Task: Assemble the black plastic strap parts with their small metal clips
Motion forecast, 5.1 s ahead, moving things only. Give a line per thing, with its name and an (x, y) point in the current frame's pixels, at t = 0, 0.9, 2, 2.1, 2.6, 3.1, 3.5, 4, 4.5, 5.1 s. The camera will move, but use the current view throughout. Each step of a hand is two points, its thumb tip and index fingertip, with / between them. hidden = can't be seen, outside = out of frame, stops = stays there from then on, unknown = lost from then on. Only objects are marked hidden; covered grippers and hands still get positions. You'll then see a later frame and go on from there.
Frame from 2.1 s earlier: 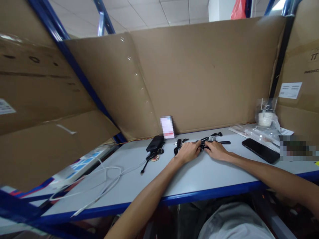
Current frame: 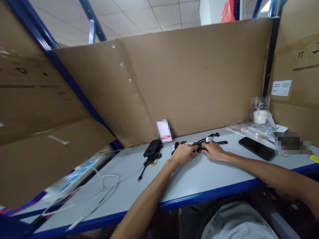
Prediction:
black plastic strap: (199, 149) (199, 149) (199, 149) (199, 149) (201, 143) (225, 128) (226, 136) (227, 137) hidden hidden
square metal clip: (209, 139) (209, 139) (209, 139) (209, 139) (209, 139) (209, 139) (209, 139) (213, 136) (216, 133) (215, 136)
right hand: (202, 151)/(203, 149) (202, 151)/(202, 149) (202, 151)/(202, 149) (203, 151)/(203, 149) (204, 146)/(203, 144) (227, 130)/(227, 130) (222, 134)/(224, 133) (209, 143)/(209, 144) (218, 133)/(217, 134) (217, 135)/(216, 136)

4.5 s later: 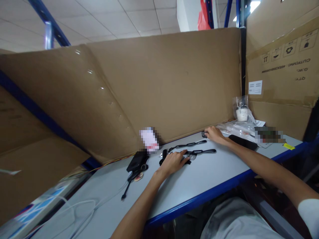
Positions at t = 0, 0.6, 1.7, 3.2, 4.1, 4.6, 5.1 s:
square metal clip: (204, 134) (203, 137) (212, 141) stops
left hand: (188, 158)/(187, 151) (188, 158)/(187, 151) (171, 147)/(172, 139) (159, 157)/(161, 156) (160, 158)/(161, 155) (167, 149)/(169, 146) (177, 154)/(180, 154)
right hand: (205, 134)/(205, 135) (205, 137)/(204, 138) (208, 133)/(206, 134) (210, 131)/(211, 130) (202, 143)/(200, 142) (203, 144)/(201, 143) (201, 144)/(199, 141)

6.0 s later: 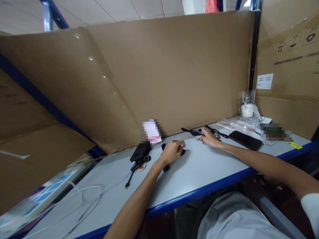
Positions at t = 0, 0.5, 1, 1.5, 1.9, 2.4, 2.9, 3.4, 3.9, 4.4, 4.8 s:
black plastic strap: (195, 133) (190, 143) (190, 146) (194, 146) (194, 146) (193, 145) (193, 145) (195, 147) stops
square metal clip: (193, 147) (192, 146) (198, 142) (203, 138) (203, 138) (203, 138) (202, 138) (200, 138) (199, 138) (198, 137) (196, 136)
left hand: (181, 148)/(185, 148) (180, 147)/(181, 145) (181, 147)/(184, 145) (184, 150)/(187, 151) (186, 152)/(188, 153) (174, 150)/(176, 148) (182, 148)/(183, 147) (187, 154)/(187, 150) (192, 153)/(187, 154) (192, 150)/(190, 154) (191, 151)/(191, 153)
right hand: (200, 138)/(201, 136) (198, 144)/(198, 145) (197, 149)/(198, 148) (211, 127)/(212, 129) (204, 138)/(203, 138) (204, 140)/(203, 138) (202, 137)/(201, 137) (201, 137)/(201, 139) (200, 137)/(200, 139) (198, 137)/(198, 135) (197, 140)/(197, 137)

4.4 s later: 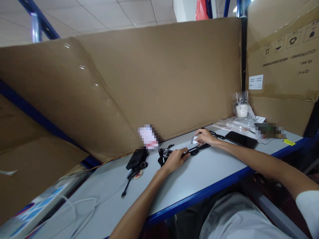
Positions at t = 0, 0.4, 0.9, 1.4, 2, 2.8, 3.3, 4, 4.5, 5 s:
black plastic strap: (193, 151) (193, 151) (194, 151) (194, 151) (193, 151) (194, 151) (190, 149) (190, 138) (188, 141) (186, 143)
square metal clip: (194, 140) (193, 139) (190, 146) (194, 151) (193, 152) (195, 152) (190, 153) (191, 141) (189, 144) (189, 145)
left hand: (189, 154)/(187, 157) (189, 154)/(188, 156) (190, 152)/(187, 159) (190, 153)/(186, 159) (189, 153)/(187, 158) (190, 153)/(187, 157) (187, 153)/(184, 156) (158, 145)/(160, 145) (172, 148)/(173, 147) (170, 142)/(169, 144)
right hand: (194, 140)/(194, 138) (193, 143)/(194, 140) (191, 143)/(189, 144) (193, 147)/(190, 149) (208, 125)/(205, 127) (196, 147)/(195, 146) (193, 152)/(196, 151) (195, 141)/(196, 144) (193, 143)/(195, 146) (192, 146)/(195, 149)

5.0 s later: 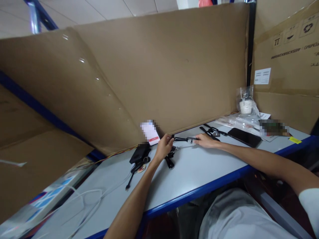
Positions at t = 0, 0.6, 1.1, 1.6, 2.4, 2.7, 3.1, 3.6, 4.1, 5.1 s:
black plastic strap: (188, 139) (189, 144) (188, 145) (190, 145) stops
square metal clip: (191, 141) (190, 146) (191, 147) (191, 148) (192, 150) (193, 151) (192, 150) hidden hidden hidden
left hand: (172, 138)/(172, 140) (186, 141)/(185, 143) (185, 143)/(184, 143) (187, 144)/(190, 143) (188, 149)/(188, 148) stops
right hand: (194, 142)/(197, 145) (194, 146)/(198, 148) (194, 147)/(198, 147) stops

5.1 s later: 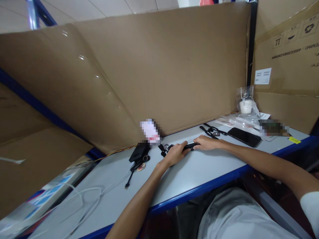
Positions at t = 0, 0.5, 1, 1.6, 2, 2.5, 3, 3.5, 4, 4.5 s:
black plastic strap: (190, 145) (190, 147) (190, 147) (190, 145) (191, 137) (192, 136) (192, 136) (190, 137) stops
left hand: (189, 149)/(187, 149) (188, 145)/(186, 149) (188, 146)/(187, 149) (187, 143)/(186, 147) (164, 135)/(167, 135) (175, 148)/(178, 146) (179, 148)/(180, 148) (187, 143)/(186, 144) (188, 144)/(188, 145) (189, 146)/(189, 148)
right hand: (194, 148)/(196, 148) (194, 149)/(198, 150) (195, 149)/(197, 150) (194, 148)/(197, 149) (195, 140)/(198, 143) (195, 140)/(198, 143) (195, 140)/(198, 143) (194, 141)/(195, 143) stops

